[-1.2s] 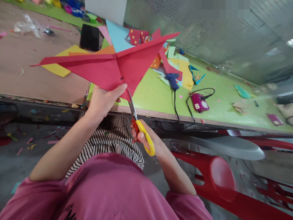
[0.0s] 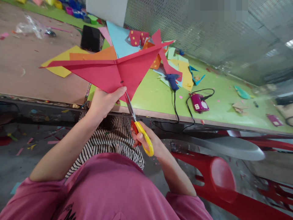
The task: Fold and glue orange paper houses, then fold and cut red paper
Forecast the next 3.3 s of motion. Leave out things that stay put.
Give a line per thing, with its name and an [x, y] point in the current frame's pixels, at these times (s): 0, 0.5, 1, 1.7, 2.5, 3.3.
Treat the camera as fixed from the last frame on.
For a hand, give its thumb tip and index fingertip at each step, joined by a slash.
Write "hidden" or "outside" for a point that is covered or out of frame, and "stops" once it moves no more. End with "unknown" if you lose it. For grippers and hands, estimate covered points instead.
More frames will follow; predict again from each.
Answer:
folded red paper: [119, 72] [121, 75] [122, 79] [122, 81] [125, 86] [127, 91]
left hand: [126, 88]/[118, 88] [122, 84]/[117, 84] [121, 87]/[116, 88] [122, 90]/[117, 90] [119, 90]/[114, 97] [123, 95]/[119, 103]
right hand: [135, 133]/[131, 131] [135, 133]/[132, 133] [133, 132]/[132, 136] [131, 131]/[131, 135] [133, 129]/[132, 133] [135, 127]/[131, 130]

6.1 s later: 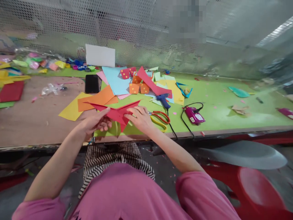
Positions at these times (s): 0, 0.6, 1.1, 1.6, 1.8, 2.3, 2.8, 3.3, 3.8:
folded red paper: [119, 114] [119, 119] [119, 119] [118, 118] [118, 118] [117, 119] [117, 122] stops
left hand: [113, 111]/[109, 122] [117, 133]/[118, 125] [117, 127]/[118, 119] [116, 132]/[118, 120] [110, 130]/[119, 121] [107, 130]/[118, 124] [111, 124]/[109, 121] [113, 126]/[114, 123] [113, 126]/[115, 122]
right hand: [129, 117]/[123, 115] [126, 121]/[125, 121] [125, 119]/[127, 122] [127, 117]/[127, 120] [128, 115]/[130, 118] [129, 114]/[131, 117] [124, 123]/[124, 124] [123, 122]/[121, 122] [122, 121]/[120, 122]

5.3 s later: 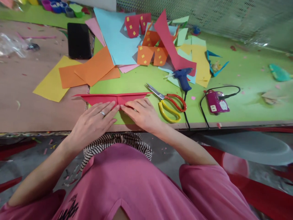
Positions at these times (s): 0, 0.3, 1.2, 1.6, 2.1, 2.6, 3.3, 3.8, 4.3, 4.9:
left hand: [113, 118]/[119, 106] [103, 115]/[117, 106] [106, 115]/[118, 107] [106, 116]/[117, 108] [116, 120]/[121, 106] [119, 120]/[121, 107] [126, 129]/[119, 114] [126, 134]/[119, 113] stops
right hand: [127, 111]/[120, 107] [128, 110]/[120, 107] [128, 109]/[121, 106] [127, 112]/[120, 107] [126, 112]/[120, 108] [127, 112]/[121, 108] [119, 113]/[116, 103] [119, 110]/[116, 102] [126, 121]/[122, 108] [118, 121]/[118, 105]

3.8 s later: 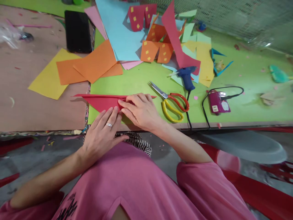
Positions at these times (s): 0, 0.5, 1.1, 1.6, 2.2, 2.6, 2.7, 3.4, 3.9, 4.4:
left hand: [128, 133]/[121, 112] [126, 133]/[122, 111] [126, 133]/[121, 111] [115, 134]/[108, 111] [111, 114]/[113, 107] [119, 113]/[118, 110] [118, 111]/[117, 108] [116, 106]/[116, 104] [117, 107]/[115, 105] [112, 108]/[121, 103]
right hand: [121, 109]/[118, 101] [128, 121]/[123, 107] [121, 120]/[120, 104] [117, 124]/[119, 104] [133, 114]/[130, 108] [133, 110]/[129, 106] [129, 113]/[125, 107] [126, 107]/[124, 105] [125, 107]/[125, 106] [128, 107]/[128, 108]

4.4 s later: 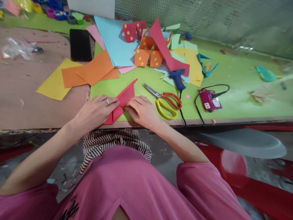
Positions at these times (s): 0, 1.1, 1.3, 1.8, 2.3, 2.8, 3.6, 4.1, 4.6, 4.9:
folded red paper: [119, 104] [121, 103] [121, 103] [120, 103] [119, 103] [121, 100] stops
left hand: [111, 107]/[119, 103] [120, 103]/[119, 105] [120, 102]/[118, 103] [118, 99]/[117, 101] [117, 98]/[116, 100] [118, 113]/[127, 105] [117, 113]/[125, 104] [116, 114]/[125, 105] [122, 114]/[126, 103] [126, 114]/[127, 102]
right hand: [125, 106]/[126, 107] [128, 104]/[128, 106] [127, 103]/[128, 105] [128, 101]/[127, 102] [127, 101]/[128, 102] [129, 100]/[129, 102] [128, 102]/[129, 104] [127, 100]/[129, 103] [131, 100]/[130, 102] [135, 101]/[130, 102]

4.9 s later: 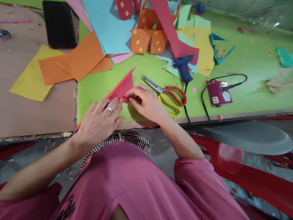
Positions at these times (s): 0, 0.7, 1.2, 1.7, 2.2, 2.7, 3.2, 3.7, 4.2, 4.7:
folded red paper: [117, 96] [117, 96] [116, 98] [115, 100] [113, 102] [113, 102] [113, 102] [114, 98] [115, 101] [114, 98]
left hand: [121, 114]/[122, 100] [123, 115]/[122, 101] [115, 99]/[115, 98] [113, 97]/[112, 100] [113, 98]/[111, 99] [113, 96]/[110, 98] [112, 95]/[108, 97] [112, 105]/[116, 102] [105, 105]/[116, 100] [104, 106]/[115, 99]
right hand: [131, 98]/[126, 99] [132, 97]/[125, 98] [127, 101]/[124, 100] [122, 101]/[121, 101] [120, 101]/[121, 101] [119, 99]/[122, 99] [121, 99]/[120, 98] [125, 104]/[119, 101] [127, 108]/[120, 99] [127, 107]/[120, 99]

